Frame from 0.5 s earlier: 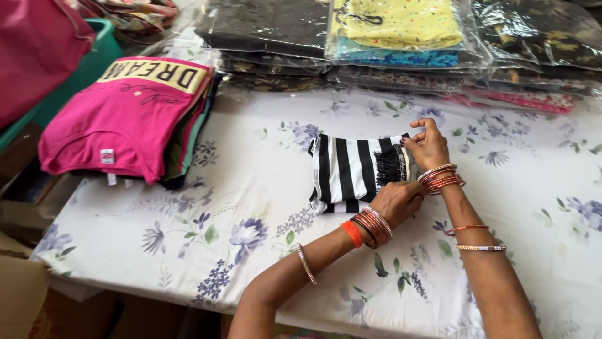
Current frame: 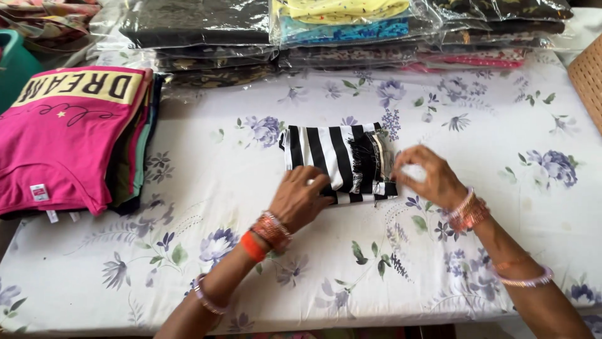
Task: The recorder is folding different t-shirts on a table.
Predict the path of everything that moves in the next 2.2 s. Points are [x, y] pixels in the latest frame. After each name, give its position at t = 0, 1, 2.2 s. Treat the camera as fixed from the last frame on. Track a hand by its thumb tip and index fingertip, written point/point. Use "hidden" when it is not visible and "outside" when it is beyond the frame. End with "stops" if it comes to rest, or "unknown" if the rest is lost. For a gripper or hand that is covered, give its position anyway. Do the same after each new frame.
left hand: [333, 196]/[327, 181] [305, 210]/[305, 203] [325, 156]/[294, 125]
right hand: [394, 172]/[399, 161] [418, 194]/[406, 189] [351, 153]/[360, 123]

